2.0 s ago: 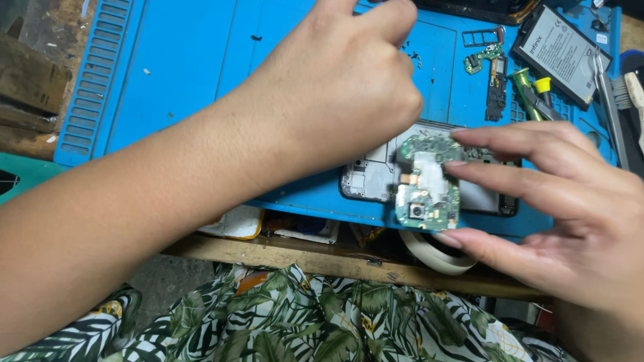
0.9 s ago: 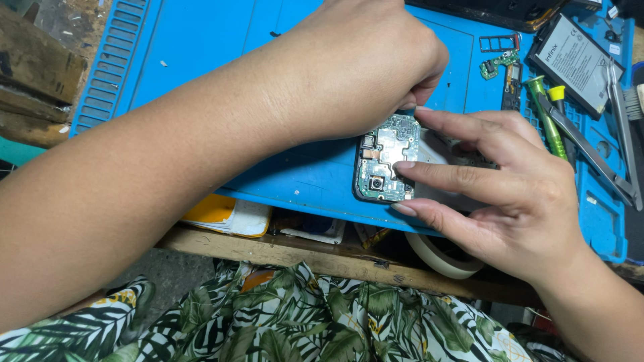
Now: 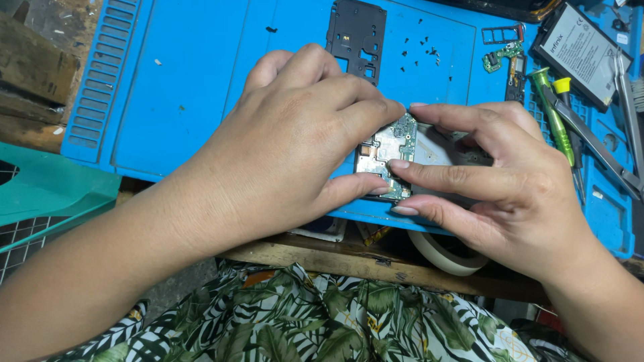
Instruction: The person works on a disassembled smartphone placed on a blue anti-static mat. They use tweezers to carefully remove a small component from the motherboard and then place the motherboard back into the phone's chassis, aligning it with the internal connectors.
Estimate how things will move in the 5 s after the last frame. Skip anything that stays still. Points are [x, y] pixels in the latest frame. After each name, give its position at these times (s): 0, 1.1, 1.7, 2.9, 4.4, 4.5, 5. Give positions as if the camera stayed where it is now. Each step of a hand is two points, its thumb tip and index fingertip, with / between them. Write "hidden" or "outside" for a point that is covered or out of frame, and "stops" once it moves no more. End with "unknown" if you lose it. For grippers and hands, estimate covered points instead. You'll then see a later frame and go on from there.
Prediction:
green phone motherboard: [386, 157] [389, 157] [385, 158] [389, 152] [395, 144] stops
left hand: [374, 187]/[395, 114] [373, 188]/[400, 108] [379, 197]/[388, 123] [380, 215]/[412, 142] [385, 198]/[401, 164] [381, 205]/[397, 170] [371, 207]/[377, 132]
right hand: [405, 213]/[398, 165] [410, 193]/[408, 150] [413, 193]/[415, 122] [442, 128]/[438, 102] [446, 183]/[423, 160] [449, 175]/[430, 152] [457, 175]/[436, 147]

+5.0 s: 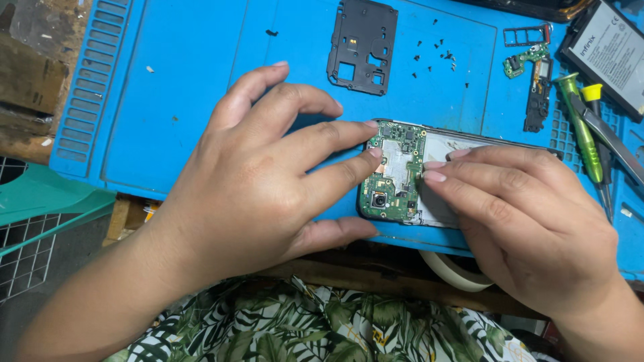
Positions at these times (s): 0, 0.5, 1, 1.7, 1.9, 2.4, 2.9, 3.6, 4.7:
green phone motherboard: [393, 171] [394, 174] [394, 173] [400, 171] [399, 170] [399, 173] [398, 176] [398, 176] [388, 195]
left hand: [366, 234]/[373, 159] [360, 236]/[373, 168] [364, 235]/[397, 192] [369, 236]/[396, 171] [371, 234]/[384, 189] [375, 241]/[392, 195] [372, 243]/[390, 192] [366, 240]/[404, 168] [378, 254]/[395, 146]
right hand: [458, 199]/[436, 173] [455, 200]/[440, 175] [454, 210]/[427, 185] [457, 211]/[447, 194] [459, 208]/[446, 191] [456, 204]/[435, 176] [459, 210]/[425, 172] [473, 190]/[463, 159] [462, 152]/[477, 153]

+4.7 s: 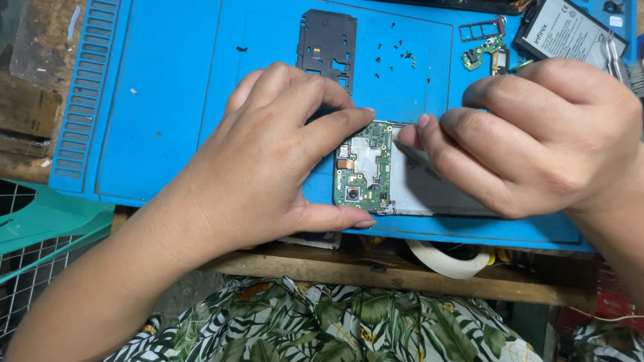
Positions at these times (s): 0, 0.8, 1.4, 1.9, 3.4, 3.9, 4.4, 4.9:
right hand: [428, 119]/[441, 117] [409, 125]/[425, 129] [454, 86]/[434, 79] [422, 126]/[418, 107] [398, 145]/[400, 126] [400, 132]/[398, 116] [410, 130]/[402, 113] [397, 137]/[393, 118]

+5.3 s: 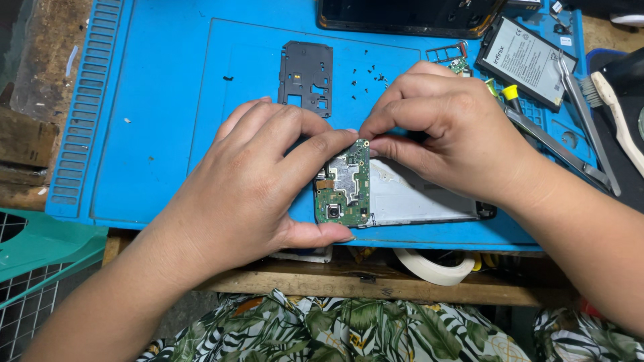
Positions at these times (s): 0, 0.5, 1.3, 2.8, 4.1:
left hand: [341, 237]/[347, 139] [341, 238]/[347, 140] [341, 239]/[341, 138] [343, 241]/[333, 135] [342, 239]/[344, 155]
right hand: [374, 153]/[373, 137] [370, 149]/[373, 135] [387, 136]/[385, 124] [383, 153]/[368, 140] [372, 146]/[378, 135]

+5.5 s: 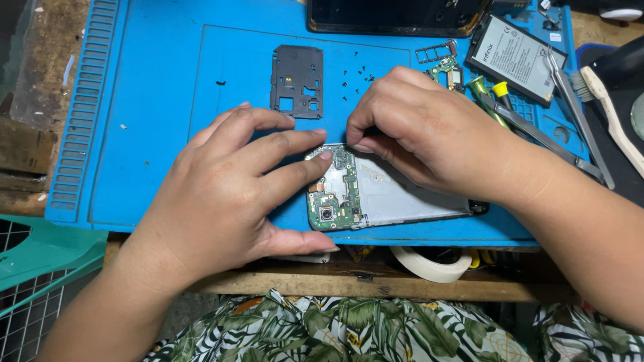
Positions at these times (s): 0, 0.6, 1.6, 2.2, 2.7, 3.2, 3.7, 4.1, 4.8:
left hand: [329, 245]/[323, 159] [331, 241]/[321, 158] [326, 244]/[322, 189] [325, 244]/[328, 193] [326, 243]/[334, 198] [326, 245]/[336, 184] [324, 242]/[336, 188] [321, 242]/[333, 187] [322, 241]/[331, 191]
right hand: [361, 152]/[362, 140] [361, 154]/[362, 141] [361, 156]/[359, 141] [359, 155]/[360, 142] [360, 154]/[359, 141] [358, 154]/[360, 142] [378, 155]/[359, 139] [387, 163]/[352, 149] [394, 163]/[351, 148]

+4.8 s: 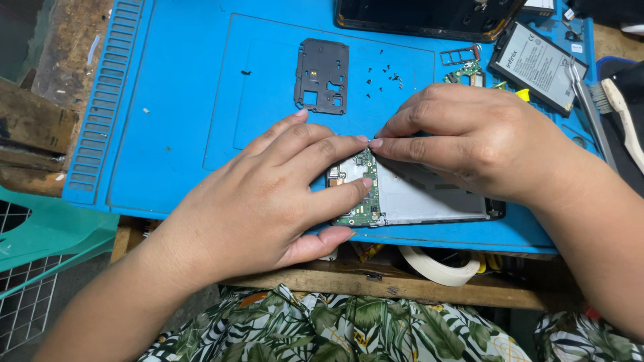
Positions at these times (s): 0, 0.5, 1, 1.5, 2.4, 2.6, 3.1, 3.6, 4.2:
left hand: [346, 235]/[360, 186] [345, 235]/[358, 188] [345, 237]/[359, 188] [344, 237]/[360, 188] [349, 236]/[355, 170] [346, 237]/[353, 171] stops
right hand: [422, 161]/[381, 143] [412, 161]/[380, 146] [406, 162]/[378, 147] [411, 162]/[379, 147] [412, 170]/[378, 147] [412, 166]/[377, 147] [405, 158]/[380, 150] stops

